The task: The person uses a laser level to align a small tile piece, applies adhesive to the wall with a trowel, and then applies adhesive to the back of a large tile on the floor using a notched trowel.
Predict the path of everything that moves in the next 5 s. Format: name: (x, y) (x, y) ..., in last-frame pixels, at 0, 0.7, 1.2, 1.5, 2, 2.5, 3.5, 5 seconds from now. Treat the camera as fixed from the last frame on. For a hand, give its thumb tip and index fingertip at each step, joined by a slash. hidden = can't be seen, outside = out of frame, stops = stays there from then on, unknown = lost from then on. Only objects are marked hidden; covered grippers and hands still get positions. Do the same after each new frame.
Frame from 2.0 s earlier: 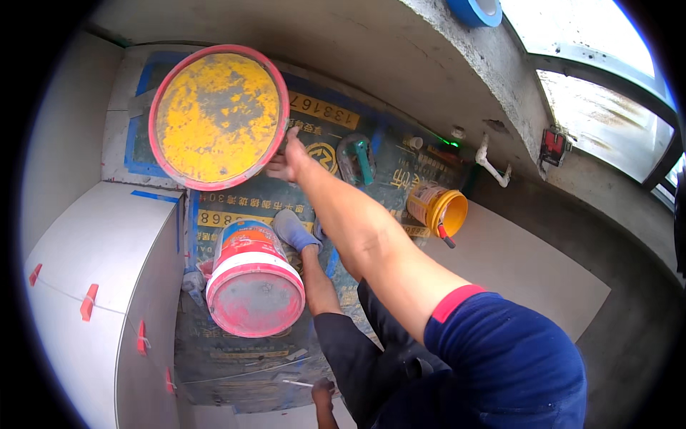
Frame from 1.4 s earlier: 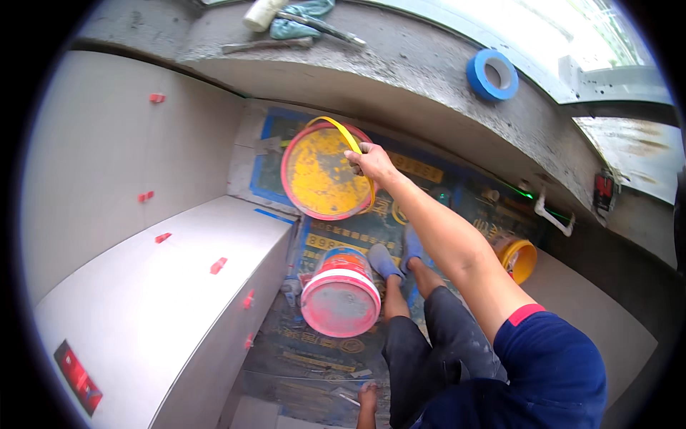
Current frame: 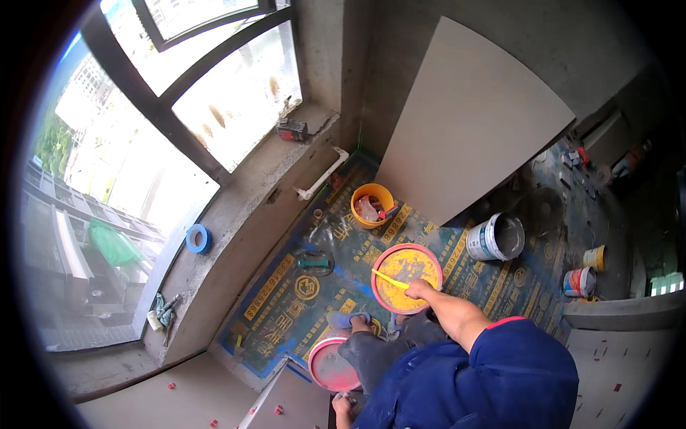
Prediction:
yellow bucket with red-rimmed lid: (406, 279) (462, 279) (479, 287) (471, 300) (468, 303) (476, 299) (480, 308) (480, 297)
left hand: (347, 391)/(349, 391) (307, 404)/(304, 391) (293, 370)/(297, 369) (301, 382)/(301, 382) (369, 407)/(364, 398) (390, 393)/(388, 390) (334, 353)/(330, 347) (317, 351)/(318, 354)
right hand: (410, 292)/(414, 289) (471, 285)/(472, 287) (488, 301)/(485, 303) (479, 313)/(479, 316) (469, 299)/(469, 299) (440, 240)/(436, 238) (473, 283)/(470, 287) (446, 232)/(446, 235)

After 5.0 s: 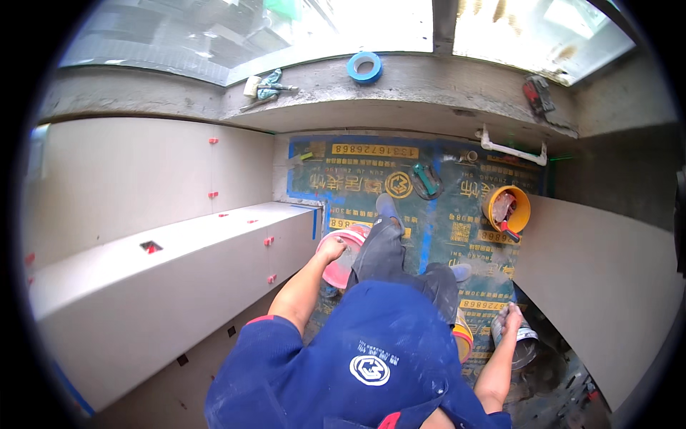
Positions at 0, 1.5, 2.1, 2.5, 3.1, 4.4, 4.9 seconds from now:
left hand: (347, 244)/(344, 245) (438, 214)/(437, 216) (349, 150)/(338, 148) (356, 137)/(345, 130) (334, 134)/(321, 134) (295, 136)/(278, 138) (323, 132)/(312, 131)
right hand: (509, 302)/(507, 302) (434, 177)/(443, 180) (380, 129)/(376, 121) (350, 94)/(335, 87) (346, 101)/(337, 86) (349, 102)/(336, 87) (348, 97)/(330, 89)

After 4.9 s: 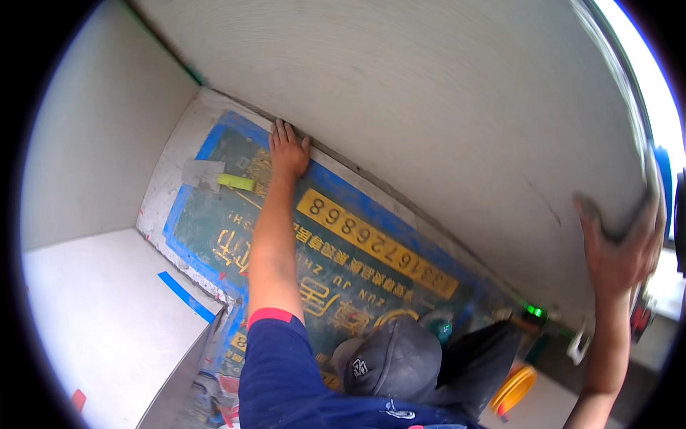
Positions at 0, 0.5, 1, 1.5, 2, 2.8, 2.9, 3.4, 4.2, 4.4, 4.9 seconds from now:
teal-handled tile suction cup: (437, 326) (437, 326) (437, 326) (426, 334) (444, 393) (443, 424) stops
laser level with red mounting bracket: hidden hidden (540, 330) (540, 330) (540, 330) (540, 330) (540, 330) (537, 334) (539, 348) (551, 381) (611, 395)
left hand: (310, 138)/(289, 121) (423, 237)/(417, 213) (452, 280)/(453, 253) (477, 287)/(487, 274) (488, 298)/(497, 284) (481, 370)/(489, 370) (508, 366)/(516, 371) (633, 326)/(645, 310) (624, 316)/(637, 294) stops
right hand: (595, 200)/(652, 171) (607, 238)/(645, 220) (467, 357)/(468, 349) (419, 350)/(425, 333) (439, 404)/(446, 397) outside outside (545, 329)/(541, 325) (544, 348)/(538, 344) (555, 377)/(552, 374) (602, 409)/(607, 399)

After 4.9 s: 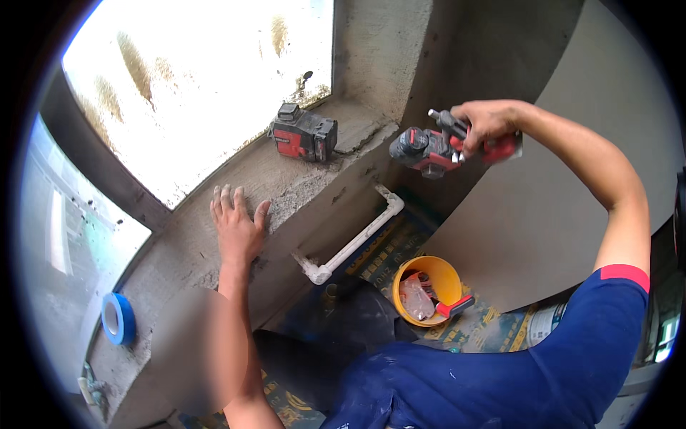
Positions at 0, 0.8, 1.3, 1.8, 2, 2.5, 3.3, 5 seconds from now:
laser level with red mounting bracket: (434, 150) (375, 116) (365, 113) (373, 113) (360, 114) (356, 117) (355, 119) (323, 100)
red and black laser level: (304, 134) (311, 139) (283, 139) (277, 138) stops
left hand: (266, 203)/(239, 189) (296, 142)/(321, 122) (285, 145)/(275, 120) (333, 130)/(315, 93) (351, 144)/(318, 121) (350, 144)/(339, 130) (350, 146)/(340, 134) (302, 114)/(288, 101)
right hand: (471, 157)/(458, 141) (394, 90)/(365, 87) (368, 84)/(355, 82) (360, 69)/(354, 51) (394, 100)/(390, 97) (368, 144)/(363, 147) (368, 147)/(364, 147) (385, 229)/(387, 222)

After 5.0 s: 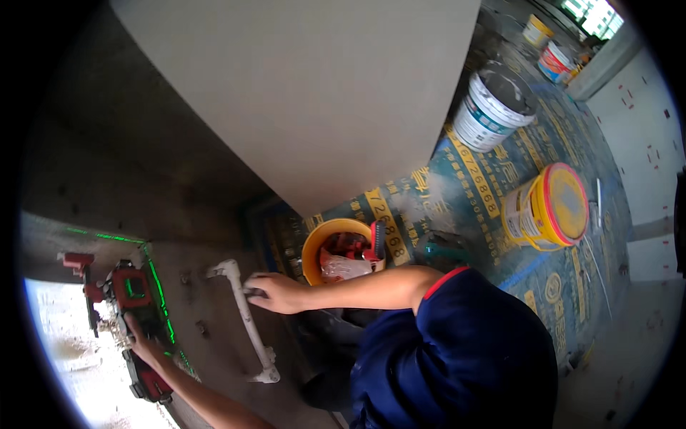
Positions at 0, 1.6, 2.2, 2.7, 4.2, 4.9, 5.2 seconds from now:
laser level with red mounting bracket: (124, 292) (135, 274) outside outside hidden hidden hidden
left hand: (132, 319)/(122, 317) (150, 279)/(140, 294) outside outside (357, 396)/(350, 391) (667, 219)/(661, 224) (669, 183)/(672, 202)
right hand: (252, 300)/(248, 291) (316, 285)/(312, 282) (312, 307)/(306, 300) (322, 338)/(314, 332) (587, 380)/(583, 377) (678, 239)/(672, 237) (678, 186)/(674, 193)

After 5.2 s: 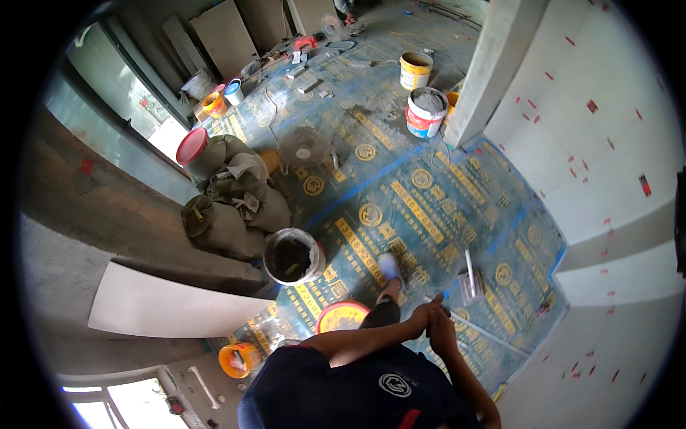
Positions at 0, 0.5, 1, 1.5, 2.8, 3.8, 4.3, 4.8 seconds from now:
grey brick: (308, 84) (308, 84) (308, 84) (308, 84) (306, 83) (308, 61) (312, 69) (307, 85)
left hand: (437, 296)/(444, 316) (386, 158)/(383, 164) (320, 194)/(321, 197) (327, 128)/(326, 131) (373, 54)/(377, 59) (415, 61)/(416, 62) (395, 66)/(396, 70) (403, 88)/(403, 91)
right hand: (431, 313)/(428, 318) (448, 157)/(448, 162) (421, 70)/(419, 61) (355, 52)/(352, 49) (321, 85)/(313, 84) (314, 61)/(318, 69) (313, 77)/(316, 78) (309, 92)/(306, 94)

